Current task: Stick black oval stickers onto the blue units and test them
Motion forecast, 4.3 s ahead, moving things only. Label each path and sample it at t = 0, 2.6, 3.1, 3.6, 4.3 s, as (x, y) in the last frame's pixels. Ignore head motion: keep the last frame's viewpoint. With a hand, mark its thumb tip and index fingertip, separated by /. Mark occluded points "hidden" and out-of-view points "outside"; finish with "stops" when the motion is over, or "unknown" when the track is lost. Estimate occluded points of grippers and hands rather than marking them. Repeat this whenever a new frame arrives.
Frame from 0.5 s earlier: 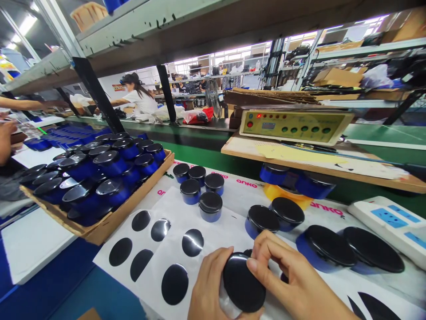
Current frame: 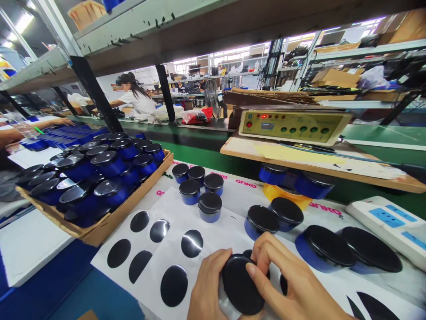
blue unit with black top: (242, 286) (249, 189) stops
blue unit with black top: (190, 191) (188, 189) hidden hidden (227, 272)
black oval sticker: (243, 284) (250, 184) stops
left hand: (242, 291)/(230, 254) (190, 194)/(183, 177) unknown

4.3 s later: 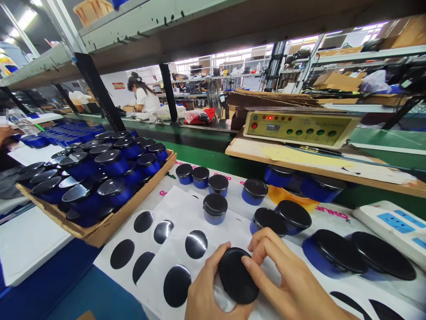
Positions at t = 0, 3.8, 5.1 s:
blue unit with black top: (238, 277) (244, 204) (244, 204)
blue unit with black top: (218, 185) (248, 281) (259, 297)
black oval sticker: (238, 275) (244, 200) (244, 200)
black oval sticker: hidden (297, 296) (260, 295)
left hand: (241, 289)/(226, 245) (244, 302)/(231, 246) (260, 309)/(243, 259)
right hand: (249, 257)/(255, 272) (318, 275)/(329, 296) (279, 282)/(278, 292)

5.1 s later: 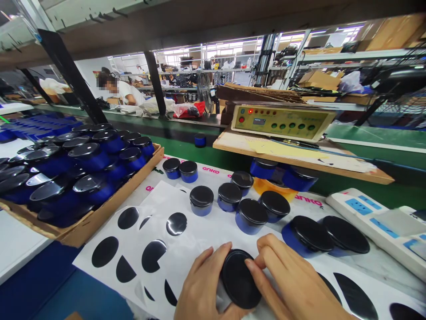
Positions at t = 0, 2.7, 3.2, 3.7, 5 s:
blue unit with black top: (240, 280) (222, 219) stops
blue unit with black top: (188, 172) (188, 172) (191, 167) (227, 273) (228, 277)
black oval sticker: (241, 278) (222, 214) stops
white sheet of black stickers: (188, 249) (202, 245) (193, 249) stops
left hand: (241, 291)/(226, 247) (184, 248)/(194, 226) (195, 152)/(189, 154) (224, 284)/(220, 246) (236, 298)/(219, 243)

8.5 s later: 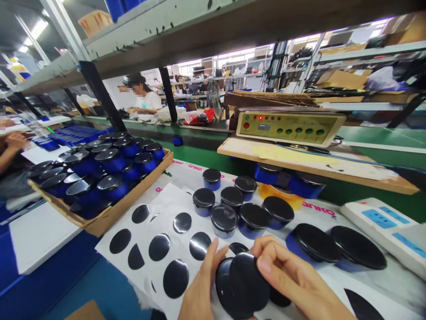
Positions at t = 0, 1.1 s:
blue unit with black top: (230, 284) (237, 293)
black oval sticker: (249, 282) (238, 289)
left hand: (252, 319)/(220, 241) outside/(222, 247)
right hand: (259, 253)/(264, 274) (243, 262)/(259, 286)

